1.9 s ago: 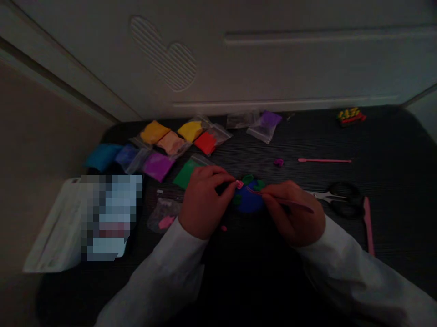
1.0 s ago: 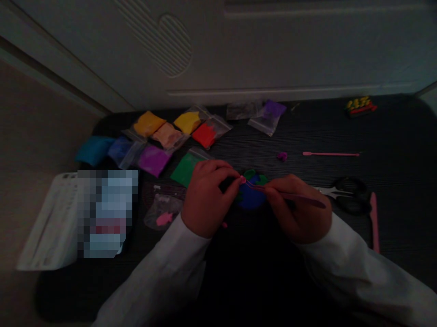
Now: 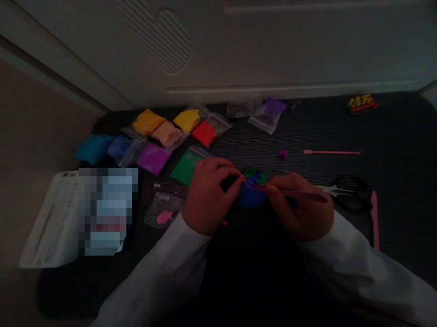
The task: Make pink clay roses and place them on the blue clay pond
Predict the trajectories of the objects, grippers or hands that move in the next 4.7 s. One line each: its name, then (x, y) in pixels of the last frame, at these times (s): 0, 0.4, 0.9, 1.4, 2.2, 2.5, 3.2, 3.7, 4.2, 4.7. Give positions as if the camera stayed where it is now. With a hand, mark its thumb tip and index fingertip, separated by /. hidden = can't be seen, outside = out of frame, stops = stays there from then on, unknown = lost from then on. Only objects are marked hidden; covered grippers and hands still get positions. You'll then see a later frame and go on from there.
pink tweezers: (289, 193) (285, 192) (286, 193) (294, 180) (284, 174) (302, 174) (331, 157) (339, 157) (328, 232) (314, 215)
left hand: (243, 179)/(242, 176) (243, 179)/(242, 175) (244, 178)/(243, 176) (234, 176)/(238, 168) (241, 177)/(243, 176) (233, 174)/(237, 168) (253, 217)/(244, 157) (249, 255)/(244, 206) (227, 239)/(231, 225) (220, 239)/(224, 223)
right hand: (269, 192)/(265, 188) (266, 192)/(264, 189) (267, 193)/(264, 189) (275, 182)/(270, 169) (268, 173)/(264, 166) (285, 170)/(280, 163) (327, 151)/(316, 154) (338, 152)/(325, 149) (333, 243)/(318, 225) (318, 233)/(309, 216)

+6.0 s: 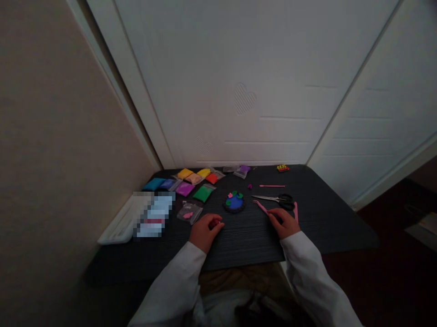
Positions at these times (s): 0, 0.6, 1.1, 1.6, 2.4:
left hand: (224, 224)/(223, 220) (220, 222)/(223, 219) (223, 221)/(223, 220) (225, 221)/(220, 229) (225, 221)/(218, 225)

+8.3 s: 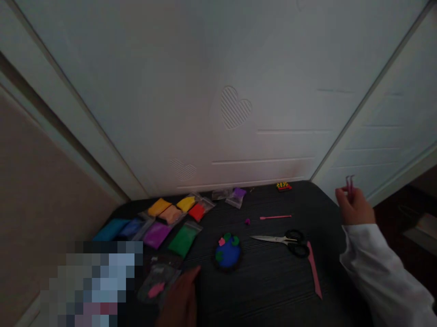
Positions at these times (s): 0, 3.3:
pink tweezers: (350, 187) (268, 260)
right hand: (335, 194)/(336, 193) (277, 274)/(267, 256)

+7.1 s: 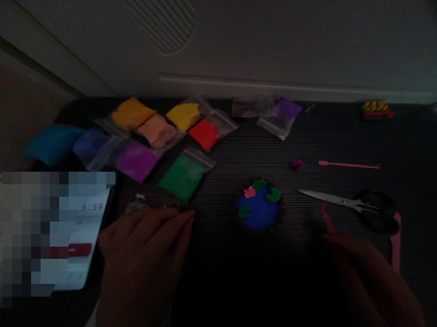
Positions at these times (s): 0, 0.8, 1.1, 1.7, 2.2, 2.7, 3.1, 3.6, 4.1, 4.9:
small pink clay ball: hidden hidden hidden hidden hidden hidden (202, 241) (203, 247) (202, 250) (206, 247)
left hand: (192, 229)/(196, 215) (194, 241)/(194, 210) unknown

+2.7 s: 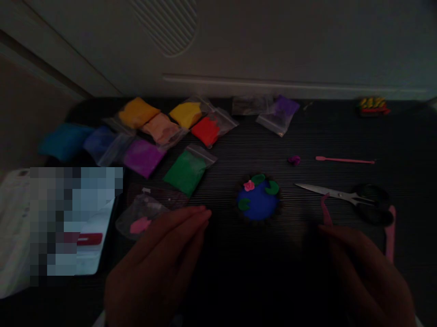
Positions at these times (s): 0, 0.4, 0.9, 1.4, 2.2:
left hand: (198, 236)/(209, 213) (201, 244)/(201, 230) (208, 241)/(202, 237) (213, 241)/(206, 245) (212, 241)/(207, 234)

